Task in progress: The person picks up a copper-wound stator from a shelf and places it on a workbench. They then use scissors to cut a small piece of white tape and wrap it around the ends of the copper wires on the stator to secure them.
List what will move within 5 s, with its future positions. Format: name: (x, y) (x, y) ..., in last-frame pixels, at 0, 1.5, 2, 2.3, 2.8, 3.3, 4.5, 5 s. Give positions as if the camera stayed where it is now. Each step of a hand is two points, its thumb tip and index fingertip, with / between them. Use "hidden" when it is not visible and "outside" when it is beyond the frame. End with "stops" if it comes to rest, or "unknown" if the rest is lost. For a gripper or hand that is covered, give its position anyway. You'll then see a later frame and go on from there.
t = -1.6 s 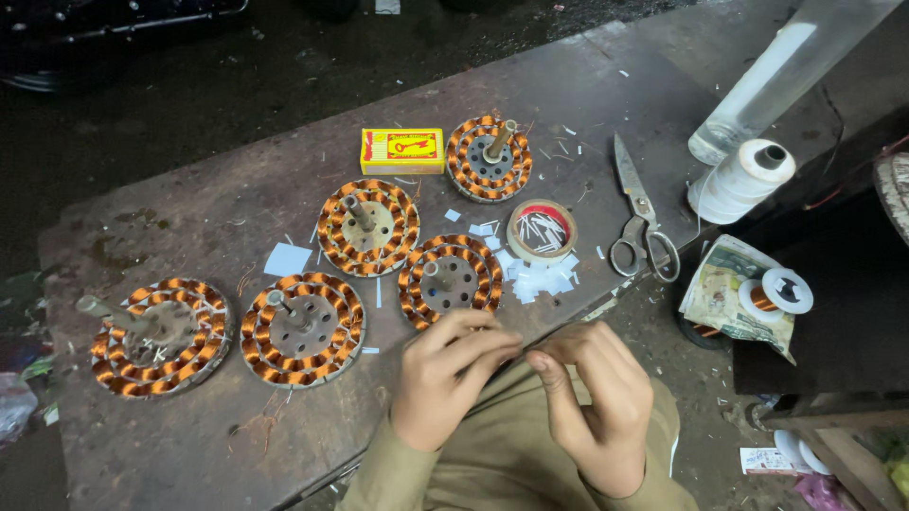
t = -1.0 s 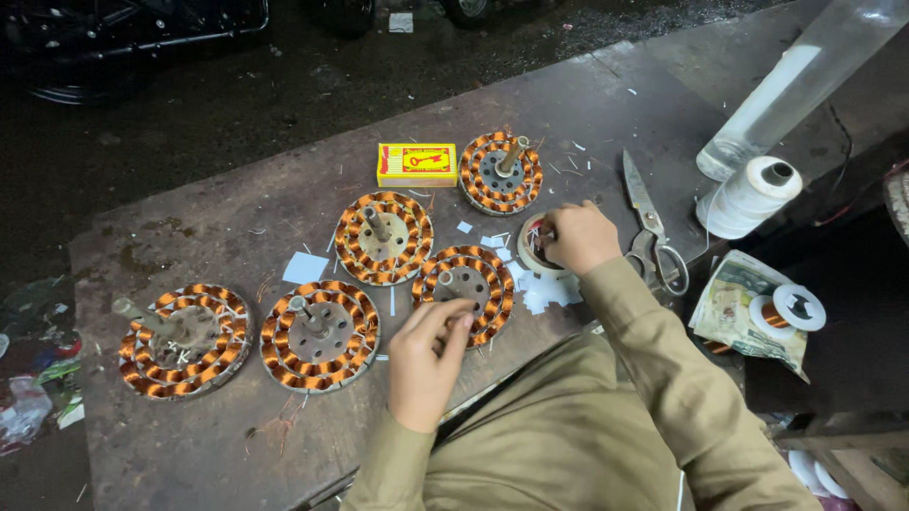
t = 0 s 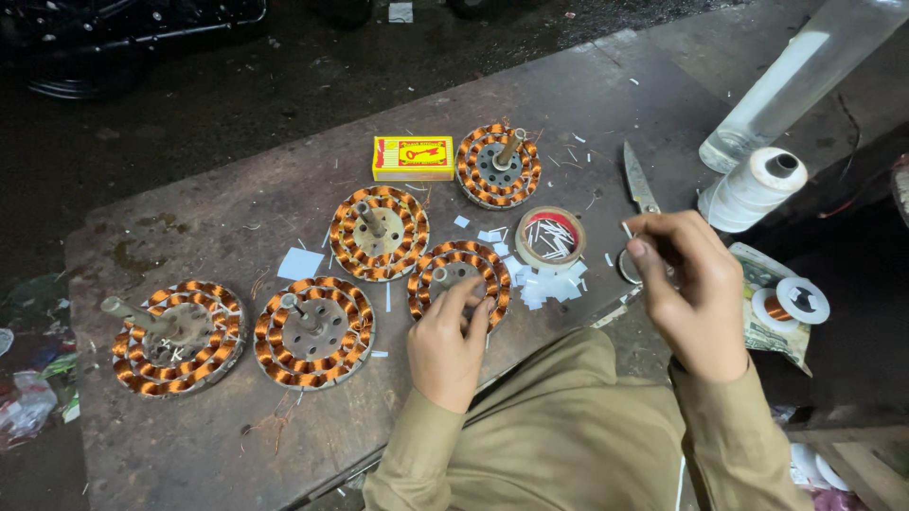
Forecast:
thin white insulating sleeve: (626, 230) (625, 340) (600, 401) (633, 417) (642, 330) (636, 342) (545, 318) hidden
left hand: (488, 303)/(481, 284) (511, 339)/(503, 316) (491, 318)/(490, 305) (522, 326)/(533, 316) (574, 341)/(571, 327) (572, 347)/(572, 330) (535, 325)/(533, 311) (507, 310)/(510, 301)
right hand: (633, 243)/(634, 226) (634, 347)/(656, 332) (609, 407)/(622, 392) (641, 423)/(663, 411) (656, 338)/(669, 327) (646, 354)/(668, 345) (587, 322)/(598, 321) (562, 301)/(577, 299)

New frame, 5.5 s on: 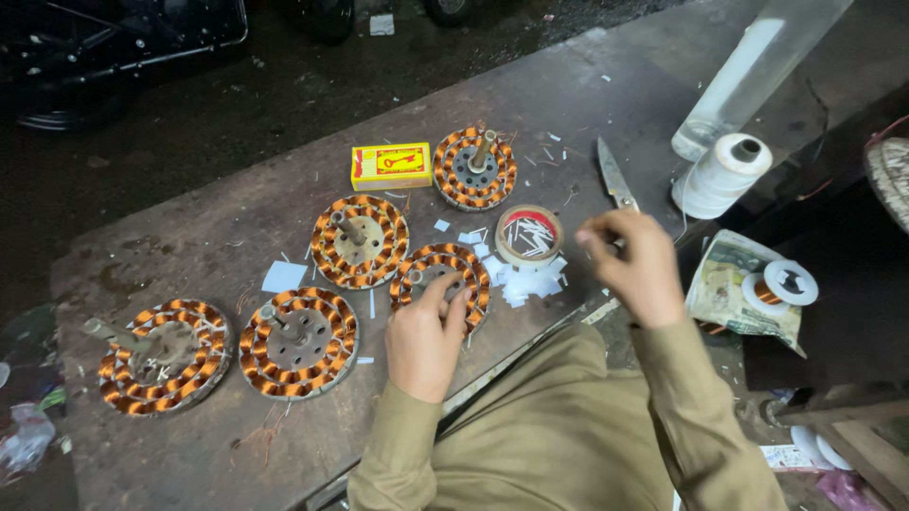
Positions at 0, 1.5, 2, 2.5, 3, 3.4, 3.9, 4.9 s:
thin white insulating sleeve: hidden (534, 273) (539, 293) (531, 298) (530, 296) (520, 295) (508, 288) hidden
left hand: (466, 293)/(459, 280) (502, 301)/(495, 290) (507, 310)/(501, 295) (505, 310)/(499, 294) (506, 311)/(499, 295) (505, 308)/(490, 286) (482, 306)/(483, 286) (473, 301)/(472, 281)
right hand: (582, 237)/(588, 231) (536, 286)/(540, 263) (548, 306)/(554, 281) (538, 308)/(539, 287) (544, 308)/(547, 285) (523, 310)/(525, 286) (508, 302)/(521, 261) (538, 285)/(545, 264)

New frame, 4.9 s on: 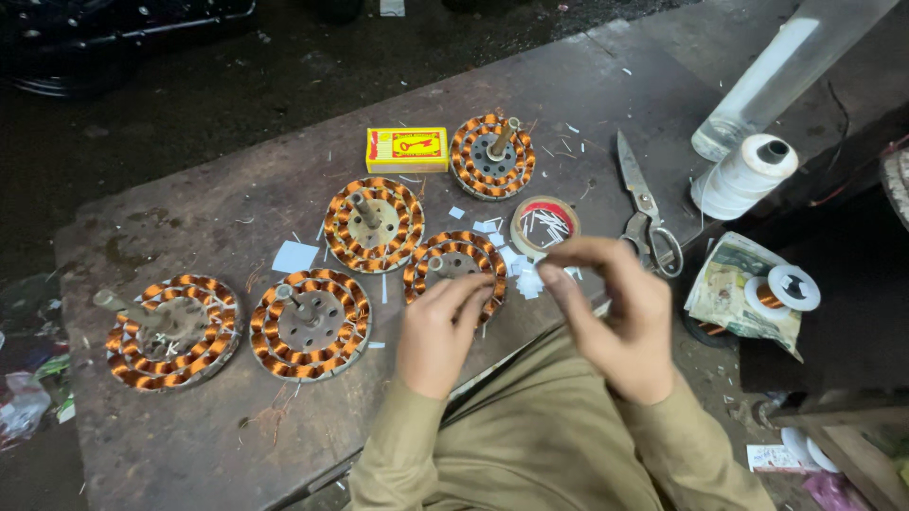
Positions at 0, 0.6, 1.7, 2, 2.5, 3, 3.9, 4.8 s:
small piece of white tape: hidden hidden (578, 301) (575, 291) (583, 351) (571, 382) (562, 379) (509, 403)
left hand: (486, 290)/(487, 270) (449, 379)/(445, 362) (543, 374)/(541, 356) (557, 361)/(556, 346) (571, 349)/(578, 333) (560, 382)/(563, 368) (554, 383)/(544, 375) (493, 431)/(502, 406)
right hand: (557, 277)/(567, 255) (594, 323)/(577, 280) (596, 320)/(583, 299) (591, 298)/(592, 289) (588, 365)/(590, 343) (576, 397)/(580, 380) (565, 385)/(566, 376) (527, 402)/(518, 411)

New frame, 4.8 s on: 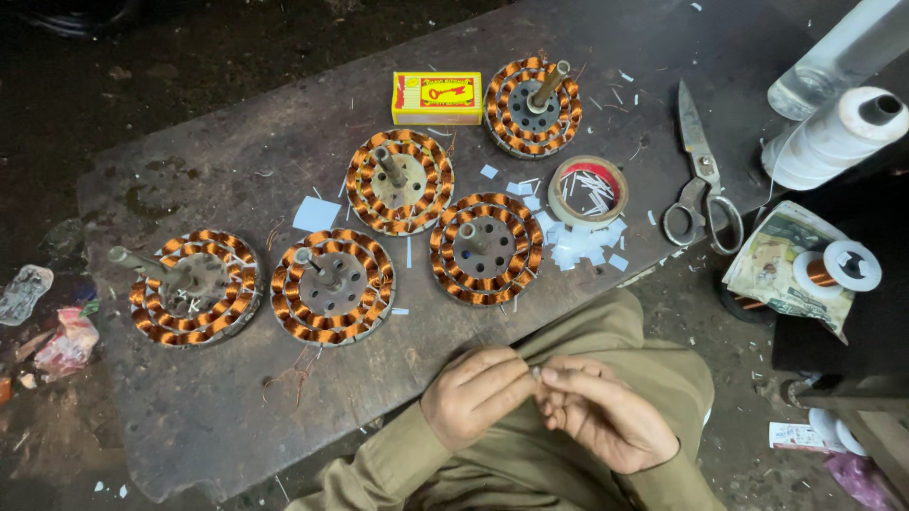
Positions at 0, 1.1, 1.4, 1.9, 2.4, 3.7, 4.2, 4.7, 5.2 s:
small piece of white tape: (535, 372) (522, 303) (521, 299) (516, 305) (520, 297) (519, 286) stops
left hand: (518, 399)/(529, 375) (508, 306)/(509, 296) (510, 307)/(509, 304) (500, 317)/(507, 301) (507, 308)/(510, 288) (509, 292)/(514, 282) (512, 291)/(515, 283) (512, 293)/(515, 280) (511, 299)/(518, 278)
right hand: (554, 371)/(544, 379) (526, 321)/(531, 304) (521, 320)/(529, 301) (525, 321)/(531, 305) (525, 308)/(530, 291) (520, 287)/(524, 278) (518, 288)/(532, 284) (519, 284)/(539, 273) (522, 283)/(545, 262)

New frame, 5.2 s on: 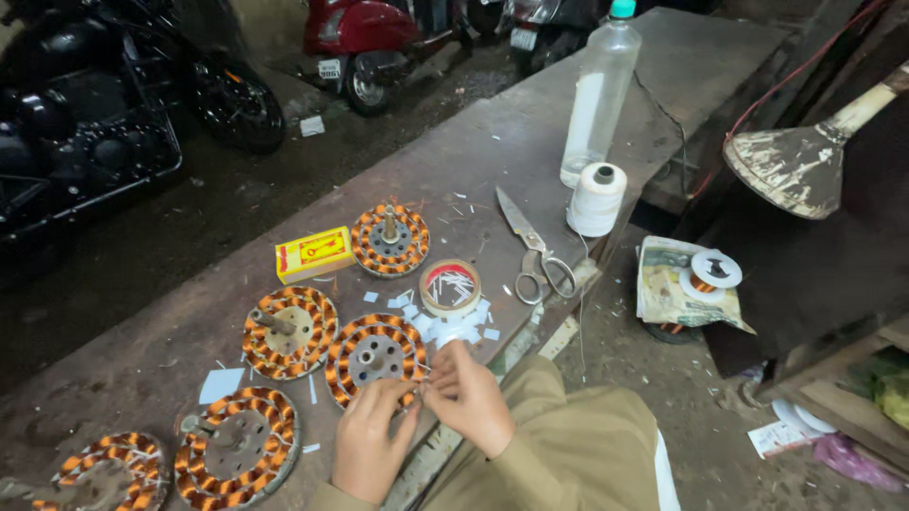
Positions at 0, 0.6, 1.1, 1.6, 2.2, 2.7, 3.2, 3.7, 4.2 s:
small piece of white tape: (491, 334) (491, 334) (491, 334) (489, 341) (484, 396) (474, 467) (481, 475) (488, 476) (492, 480)
left hand: (412, 407)/(410, 386) (401, 405)/(389, 387) (401, 410)/(395, 392) (402, 409)/(386, 383) (446, 495)/(429, 471) (472, 482)/(464, 453) (477, 489)/(473, 466) (480, 484)/(475, 468) (484, 492)/(481, 475)
right hand: (423, 388)/(437, 363) (429, 399)/(432, 361) (431, 407)/(435, 371) (509, 359)/(491, 334) (499, 402)/(492, 386) (484, 485)/(473, 456) (492, 490)/(484, 473) (507, 488)/(500, 473) (507, 492)/(508, 475)

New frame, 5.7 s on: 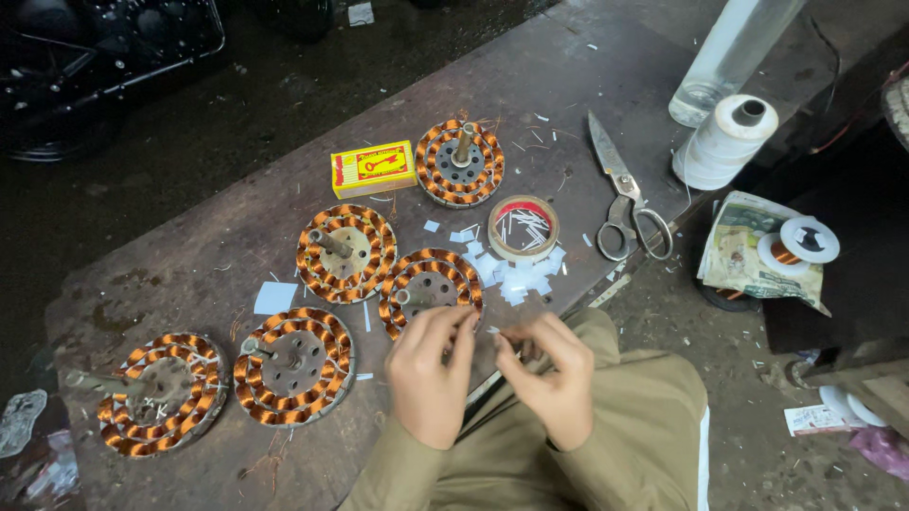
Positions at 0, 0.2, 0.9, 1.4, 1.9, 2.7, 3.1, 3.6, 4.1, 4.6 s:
small piece of white tape: (493, 331) (472, 325) (468, 329) (471, 331) (466, 327) hidden hidden hidden hidden hidden
left hand: (469, 323)/(466, 307) (448, 317)/(444, 304) (450, 321)/(443, 308) (434, 321)/(440, 319) (443, 320)/(448, 322) (410, 422)/(403, 399) (457, 314)/(460, 295) (472, 321)/(470, 313) (461, 332)/(466, 313) (463, 330)/(470, 310)
right hand: (502, 345)/(507, 334) (479, 335)/(484, 322) (480, 344)/(486, 330) (478, 342)/(486, 329) (473, 336)/(480, 324) (482, 327)/(481, 310) (487, 319)/(485, 306) (488, 322)/(487, 310) (490, 330)/(484, 318) (493, 333)/(486, 316)

